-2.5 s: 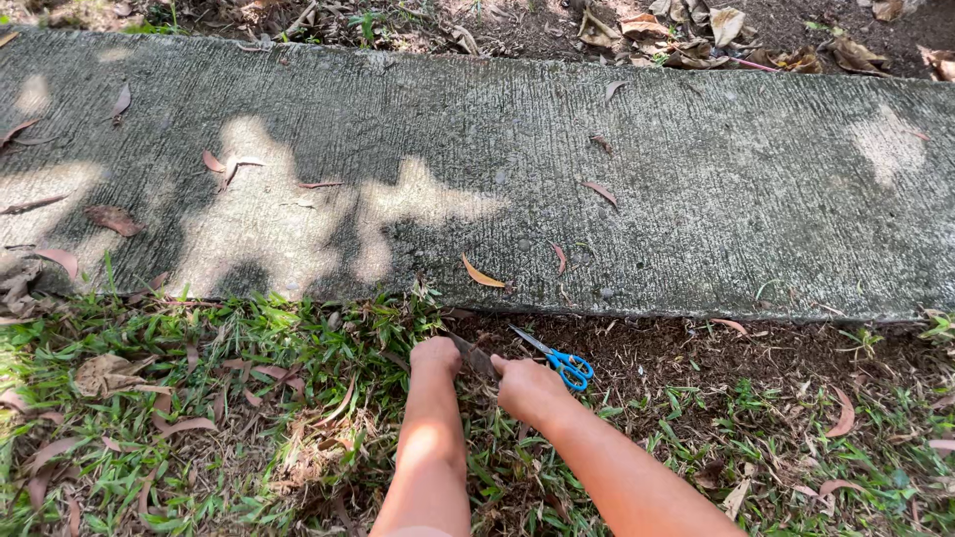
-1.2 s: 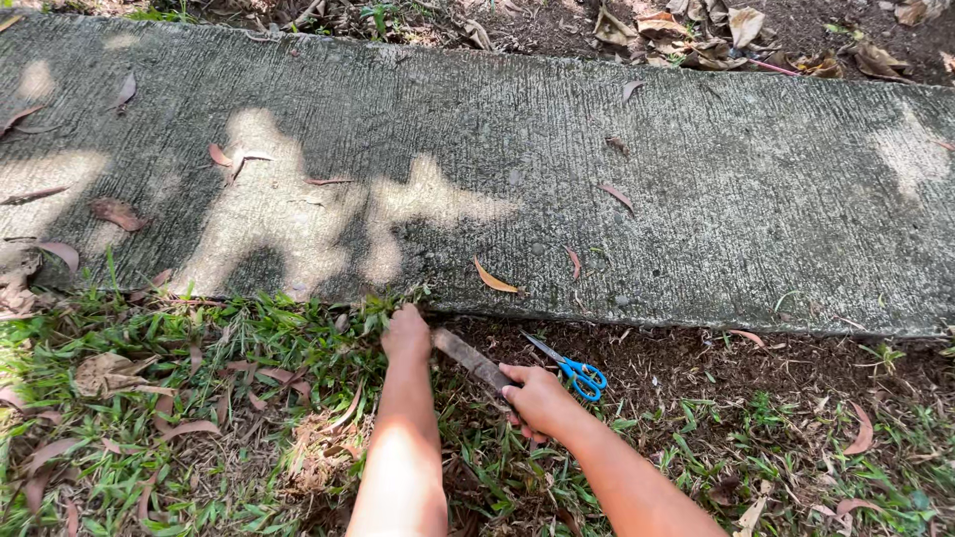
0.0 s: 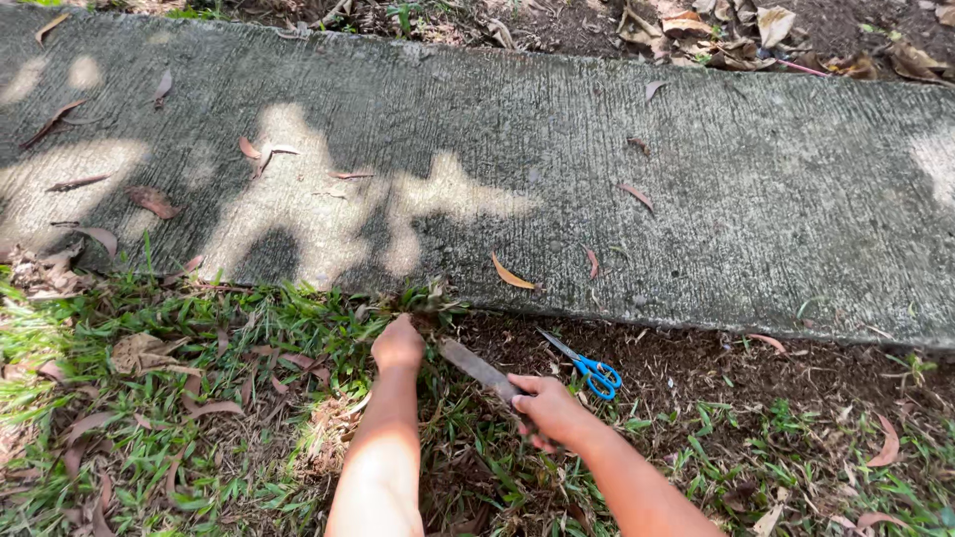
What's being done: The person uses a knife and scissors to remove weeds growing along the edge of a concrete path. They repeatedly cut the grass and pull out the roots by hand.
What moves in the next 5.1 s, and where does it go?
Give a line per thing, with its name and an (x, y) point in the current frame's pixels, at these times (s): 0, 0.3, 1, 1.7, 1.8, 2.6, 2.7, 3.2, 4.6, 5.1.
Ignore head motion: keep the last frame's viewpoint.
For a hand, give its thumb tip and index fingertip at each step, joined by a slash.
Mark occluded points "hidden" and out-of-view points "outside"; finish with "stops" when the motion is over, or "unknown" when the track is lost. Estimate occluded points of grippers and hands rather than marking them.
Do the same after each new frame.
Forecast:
long knife with dark handle: (495, 382) (498, 369) (492, 371) (512, 378) (514, 381) (488, 374) (491, 378) (472, 376) (467, 364) (499, 395)
left hand: (406, 328)/(408, 322) (453, 335)/(453, 313) (430, 329)/(427, 332) (415, 337)/(400, 335) (406, 324)/(401, 318) (428, 331)/(428, 331) (425, 336)/(424, 332) (414, 328)/(411, 325) (415, 328)/(413, 329) (414, 348)/(409, 350)
right hand: (518, 402)/(512, 374) (514, 388)/(509, 362) (506, 390)/(500, 362) (530, 399)/(526, 370) (533, 400)/(527, 373) (507, 392)/(502, 364) (507, 401)/(504, 372) (509, 422)/(482, 377) (479, 388)/(480, 358) (526, 425)/(518, 393)

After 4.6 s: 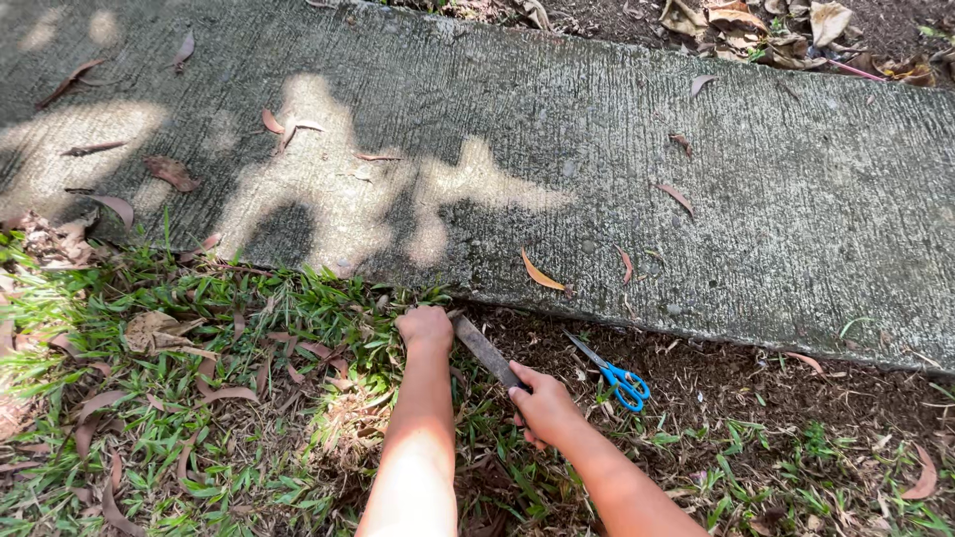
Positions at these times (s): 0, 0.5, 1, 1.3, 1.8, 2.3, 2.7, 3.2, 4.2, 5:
long knife with dark handle: (498, 367) (532, 401) (541, 407) (519, 403) (528, 409) (507, 413) (524, 403) (500, 363) (485, 372) (457, 359)
left hand: (439, 320)/(435, 321) (439, 343)/(433, 344) (466, 348)/(452, 353) (447, 353)/(449, 352) (453, 350)/(440, 340) (448, 362)/(447, 355) (425, 346)/(420, 352) (439, 319)/(437, 291) (435, 306)/(439, 272) (399, 318)/(394, 307)
right hand: (512, 393)/(511, 360) (561, 436)/(551, 400) (563, 431)/(553, 399) (541, 436)/(534, 398) (551, 428)/(541, 401) (556, 474)/(525, 416) (551, 428)/(540, 393) (517, 388)/(515, 355) (499, 392)/(492, 359) (490, 406)/(475, 364)

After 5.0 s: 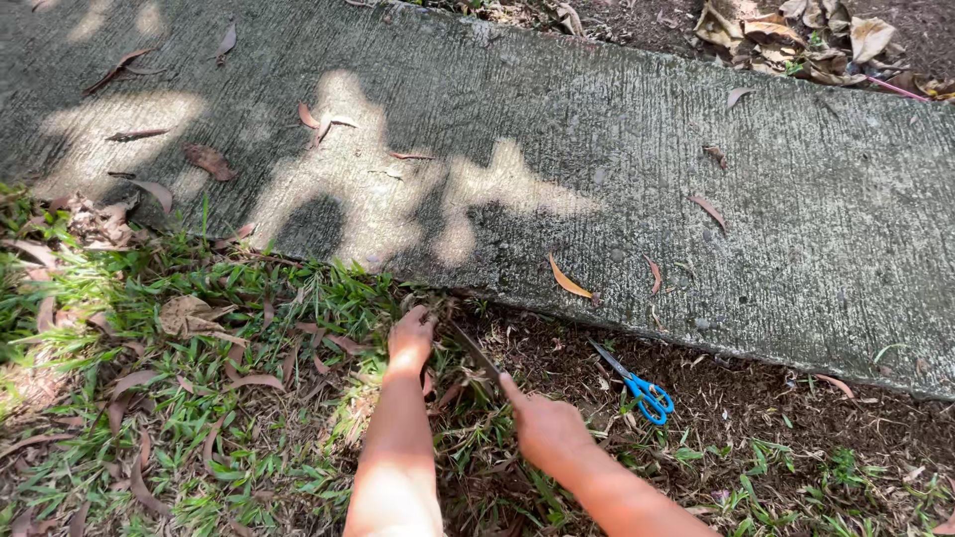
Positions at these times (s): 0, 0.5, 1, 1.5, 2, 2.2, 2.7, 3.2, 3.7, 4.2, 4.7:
long knife with dark handle: (489, 368) (495, 344) hidden hidden hidden (482, 328) (535, 373) (482, 418) (477, 402) (479, 401) (470, 386)
left hand: (430, 323)/(424, 312) (412, 314)/(414, 297) (453, 306)/(453, 308) (445, 311)/(445, 316) (452, 382)/(449, 384) (438, 385)/(435, 385) (472, 340)/(483, 321) (467, 324)/(460, 309) (456, 328)/(453, 328) (459, 332)/(453, 328) (431, 343)/(426, 334)
right hand: (522, 417)/(507, 375) (527, 370)/(510, 336) (482, 344)/(484, 346) (471, 344)/(475, 345) (489, 330)/(490, 327) (503, 348)/(503, 344) (542, 376)/(534, 366) (491, 436)/(500, 409) (476, 439)/(496, 405) (481, 439)/(499, 413) (467, 428)/(483, 388)

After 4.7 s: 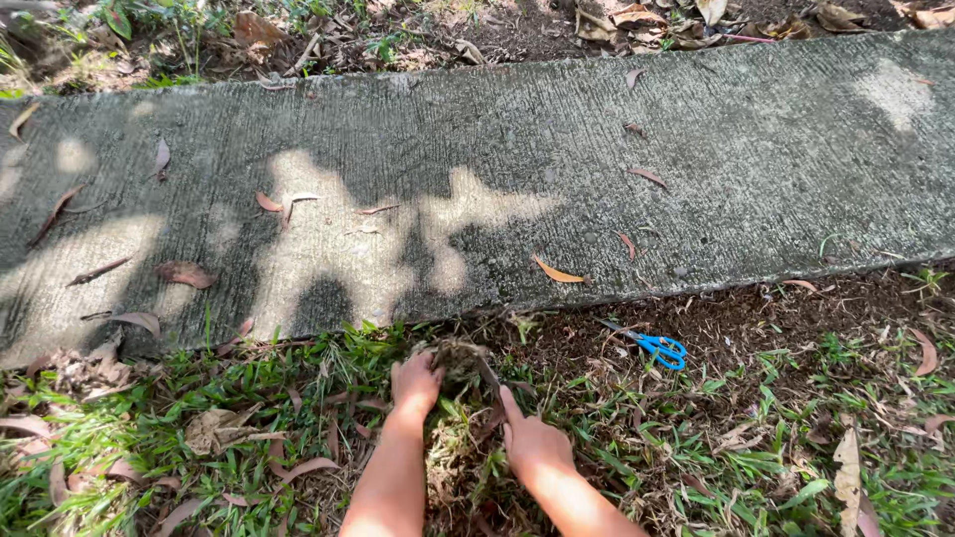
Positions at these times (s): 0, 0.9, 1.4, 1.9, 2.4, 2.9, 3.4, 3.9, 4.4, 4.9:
long knife with dark handle: (497, 394) (530, 358) (527, 359) (523, 360) (516, 347) (523, 348) (525, 344) (518, 334) stops
left hand: (442, 374)/(434, 367) (497, 351)/(494, 332) (488, 375)/(480, 376) (463, 349)/(460, 324) (473, 343)/(466, 337) (472, 359)/(469, 348) (473, 343)/(461, 330) (475, 349)/(475, 353) (469, 346)/(458, 318) (469, 339)/(463, 335)
right hand: (508, 431)/(508, 391) (548, 365)/(543, 363) (552, 373)/(538, 354) (550, 374)/(534, 358) (538, 357)/(531, 361) (550, 357)/(536, 352) (554, 356)/(542, 353) (547, 334)/(546, 337) (553, 336)/(543, 336) (549, 332)/(538, 334)

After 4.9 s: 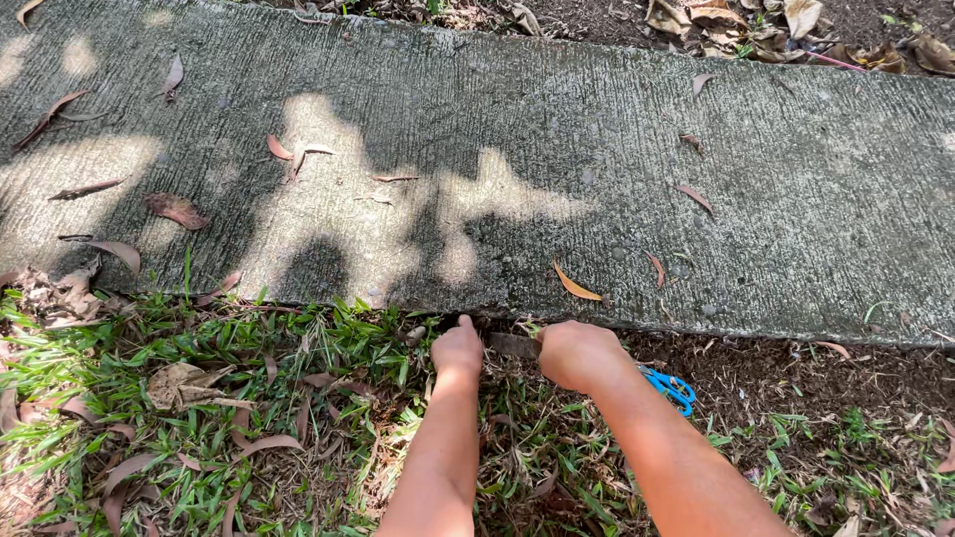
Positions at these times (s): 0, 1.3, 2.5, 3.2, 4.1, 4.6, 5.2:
long knife with dark handle: (527, 348) (607, 432) (620, 442) (575, 439) stops
blue-handled scissors: (657, 380) (657, 380) (657, 380) (657, 380) (608, 401) (607, 422) (547, 425)
weed clump with roots: hidden hidden hidden hidden (489, 339) (485, 345) (509, 355)
left hand: (467, 335)/(461, 328) (539, 375)/(549, 353) (489, 440)/(494, 430) (475, 401)/(475, 404) (487, 361)/(489, 349) (483, 370)/(483, 358) (507, 363)/(508, 353)
right hand: (557, 360)/(543, 357) (630, 440)/(613, 419) (642, 455)/(628, 419) (621, 401)/(616, 400) (625, 420)/(606, 428) (611, 455)/(638, 439) (555, 448)/(568, 431)

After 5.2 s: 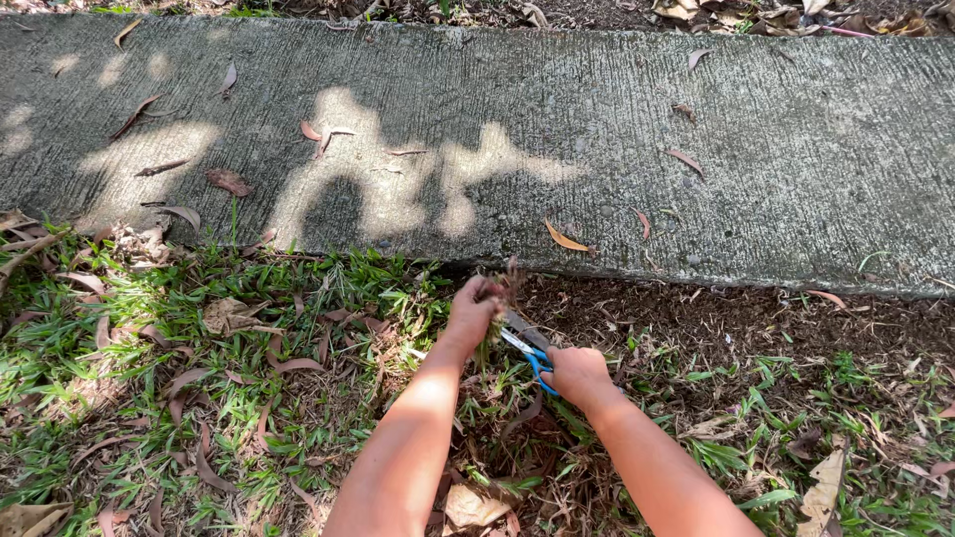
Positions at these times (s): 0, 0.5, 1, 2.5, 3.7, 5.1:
long knife with dark handle: (533, 337) (533, 337) (533, 337) (533, 337) (489, 371) (564, 358)
blue-handled scissors: (534, 358) (641, 320) (669, 369) (550, 384) (584, 334) (587, 337)
weed clump with roots: (500, 295) (536, 287) (577, 324) hidden hidden hidden
left hand: (497, 301)/(499, 294) (534, 306)/(526, 290) (580, 337)/(578, 334) (366, 336)/(347, 322) (496, 353)/(503, 322) (502, 351)/(514, 325)
right hand: (542, 379)/(555, 367) (641, 347)/(667, 341) (673, 396)/(689, 381) (564, 421)/(587, 423) (613, 340)/(610, 331) (595, 378)/(590, 366)

